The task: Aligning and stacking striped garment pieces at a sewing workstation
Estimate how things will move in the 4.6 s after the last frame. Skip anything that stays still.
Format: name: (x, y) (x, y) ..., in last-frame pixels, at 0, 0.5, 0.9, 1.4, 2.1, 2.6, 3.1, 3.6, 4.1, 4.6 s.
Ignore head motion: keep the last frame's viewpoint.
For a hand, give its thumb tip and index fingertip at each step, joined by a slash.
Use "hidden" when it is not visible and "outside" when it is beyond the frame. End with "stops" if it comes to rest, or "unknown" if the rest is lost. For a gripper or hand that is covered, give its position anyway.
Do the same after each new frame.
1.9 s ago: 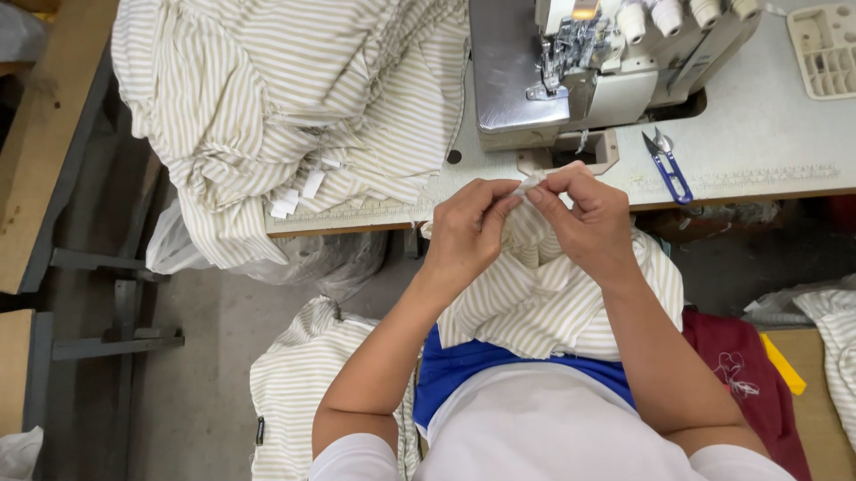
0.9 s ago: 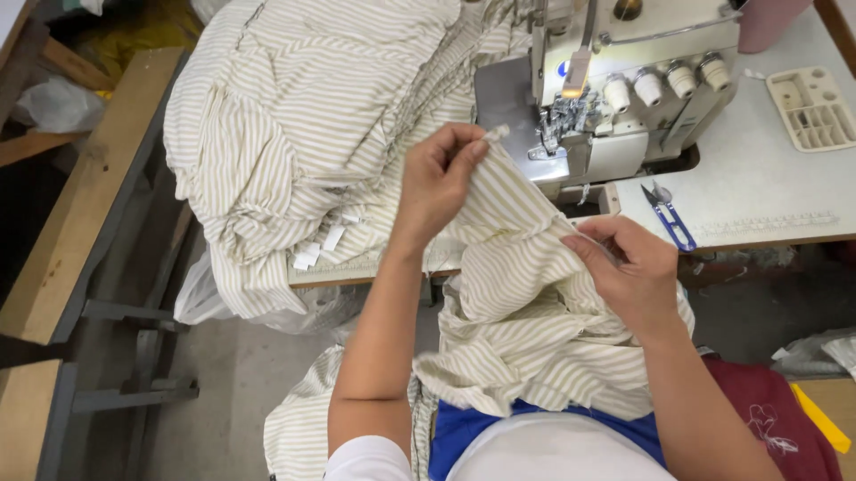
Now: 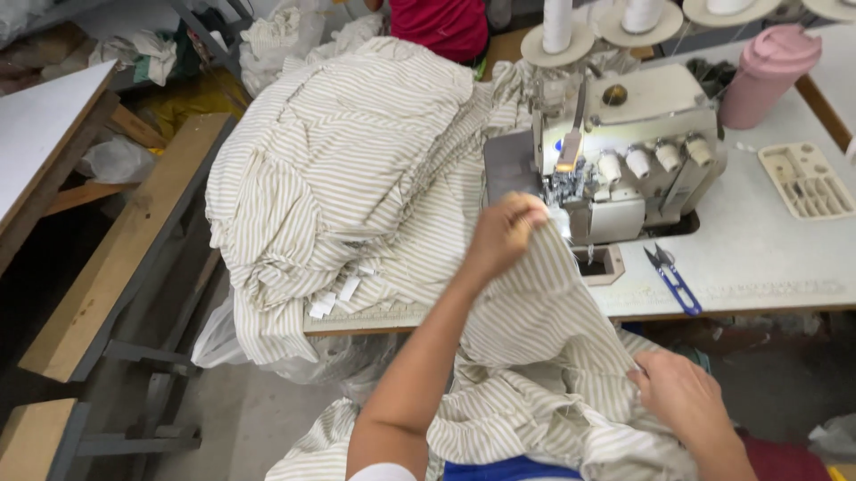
beige and white striped garment: (542, 354) (548, 366) (539, 364) (537, 367) (542, 372) (541, 370) (543, 374) (534, 365) (528, 342) (528, 334)
left hand: (538, 217)/(546, 217) (546, 251)/(549, 247) (538, 253)/(541, 251) (538, 257)/(538, 253) (538, 275)/(538, 268) (544, 277)/(543, 277) (547, 282)/(547, 278) (541, 269)/(542, 266) (538, 210)/(541, 212) (537, 209)/(537, 207)
right hand: (633, 374)/(644, 386) (550, 265)/(552, 238) (565, 244)/(553, 240) (548, 268)/(548, 261) (553, 259)/(548, 260) (550, 273)/(546, 267) (556, 260)/(551, 271) (550, 259)/(548, 263) (563, 213)/(567, 212) (558, 207)/(561, 209)

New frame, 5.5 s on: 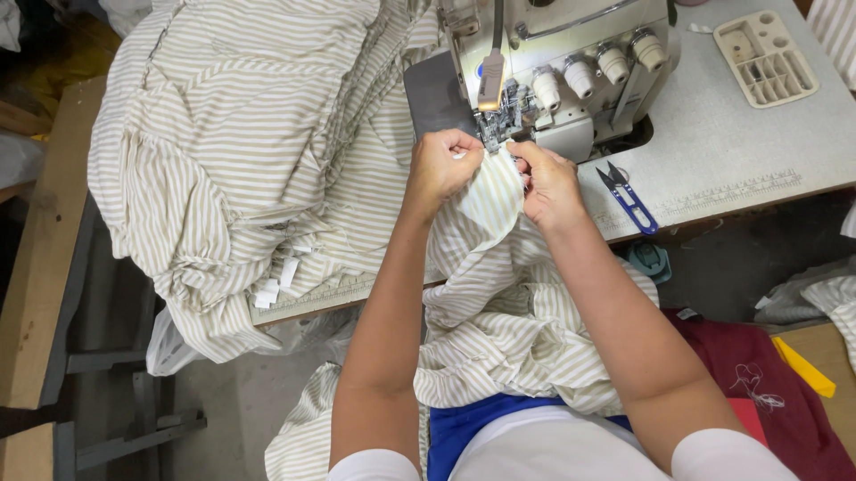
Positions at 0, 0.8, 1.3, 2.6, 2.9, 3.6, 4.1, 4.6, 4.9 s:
beige and white striped garment: (498, 294) (499, 293) (497, 294) (504, 313) (505, 310) (521, 298) (521, 305) (500, 281) (498, 284)
left hand: (480, 154)/(480, 148) (485, 152)/(485, 148) (484, 150)/(484, 145) (468, 258)/(449, 255) (428, 270)/(427, 275) (468, 233)/(465, 228) (491, 234)/(491, 236) (574, 333)/(556, 318) (541, 326)/(548, 331)
right hand: (506, 144)/(514, 150) (515, 150)/(526, 155) (513, 152)/(529, 158) (523, 260)/(531, 256) (563, 310)/(579, 323) (565, 245)/(566, 239) (535, 275)/(546, 267) (580, 321)/(562, 318) (570, 318)/(557, 324)

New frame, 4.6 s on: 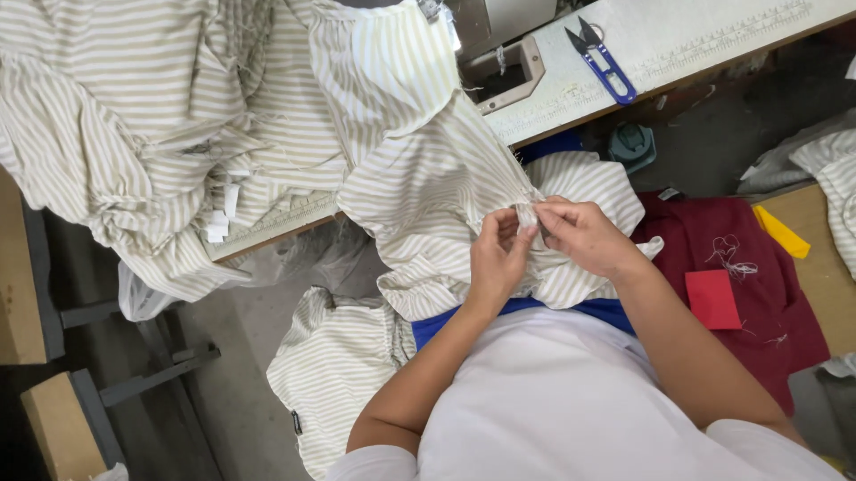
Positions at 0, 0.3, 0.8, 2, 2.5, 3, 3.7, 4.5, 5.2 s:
beige and white striped garment: (455, 180) (453, 184) (454, 185) (443, 190) (429, 201) (432, 193) (435, 190) stops
left hand: (535, 226)/(518, 213) (502, 223)/(509, 227) (417, 201)/(425, 203) (407, 209)/(403, 194) (402, 230)/(404, 226) (410, 241)/(400, 233) (449, 235)/(459, 220) (438, 245)/(425, 239) (420, 234)/(423, 225)
right hand: (541, 213)/(524, 212) (530, 210)/(518, 219) (539, 232)/(546, 231) (467, 272)/(473, 264) (474, 220)/(462, 211) (438, 246)/(420, 237) (474, 246)/(473, 244) (464, 252)/(467, 249) (468, 234)/(447, 220)

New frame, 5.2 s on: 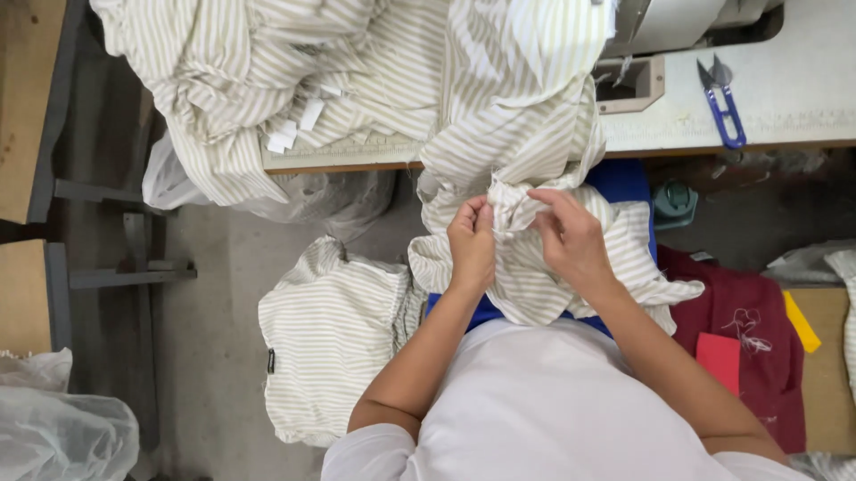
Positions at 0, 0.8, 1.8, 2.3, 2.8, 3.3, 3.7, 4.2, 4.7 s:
beige and white striped garment: (522, 160) (507, 156) (496, 165) (511, 164) (523, 169) (522, 174) (514, 179) (506, 178) (506, 177)
left hand: (486, 204)/(492, 196) (503, 207)/(497, 203) (514, 221)/(513, 211) (525, 219)/(522, 212) (551, 234)/(546, 227) (564, 235)/(563, 227) (562, 238)/(564, 230) (553, 238)/(558, 230) (550, 239)/(555, 234)
right hand: (541, 215)/(529, 195) (508, 200)/(513, 193) (517, 192)/(516, 185) (549, 205)/(585, 193) (574, 232)/(578, 233) (589, 236)/(584, 237) (582, 239)/(576, 238) (576, 240)/(568, 243) (575, 241)/(566, 243)

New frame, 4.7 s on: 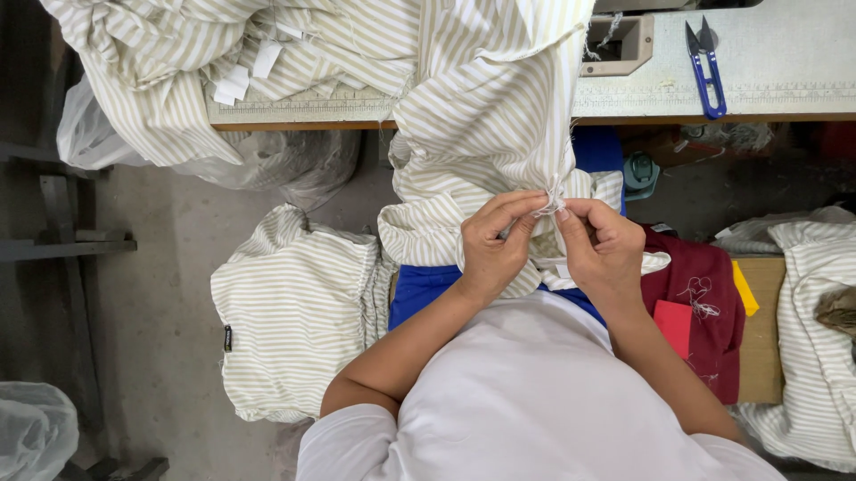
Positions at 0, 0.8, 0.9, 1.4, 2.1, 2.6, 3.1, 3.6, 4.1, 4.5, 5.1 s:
beige and white striped garment: (495, 138) (494, 133) (494, 130) (493, 123) (505, 121) (496, 128) (505, 141) (505, 136) (508, 138) (516, 133) (508, 90)
left hand: (540, 206)/(546, 201) (545, 205)/(549, 196) (543, 205)/(547, 197) (567, 233)/(542, 192) (534, 199)/(544, 193) (543, 198)/(550, 194) (553, 217)/(570, 209) (557, 215)/(573, 210) (565, 217)/(581, 212) (576, 214)/(589, 208) (572, 156)/(590, 151)
right hand: (564, 209)/(554, 210) (562, 205)/(551, 205) (559, 205)/(550, 205) (550, 201)/(541, 201) (564, 198)/(547, 195) (503, 175)/(508, 169) (580, 50)/(589, 44) (569, 46)/(571, 48) (569, 52)/(574, 34) (588, 48)/(594, 35) (584, 2)/outside

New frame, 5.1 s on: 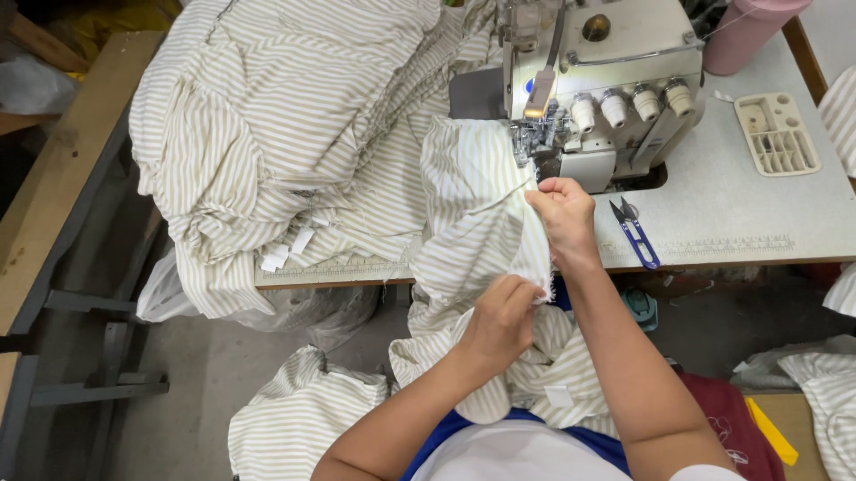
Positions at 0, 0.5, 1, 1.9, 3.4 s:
beige and white striped garment: (479, 254) (494, 300) (499, 296) (496, 291) (479, 245)
left hand: (531, 302)/(542, 299) (526, 222)/(529, 218) (526, 216)/(524, 205) (515, 206)/(521, 201) (517, 288)/(531, 276)
right hand: (528, 194)/(540, 188) (528, 192)/(538, 187) (527, 198)/(526, 200) (528, 189)/(526, 196) (525, 207)/(508, 207)

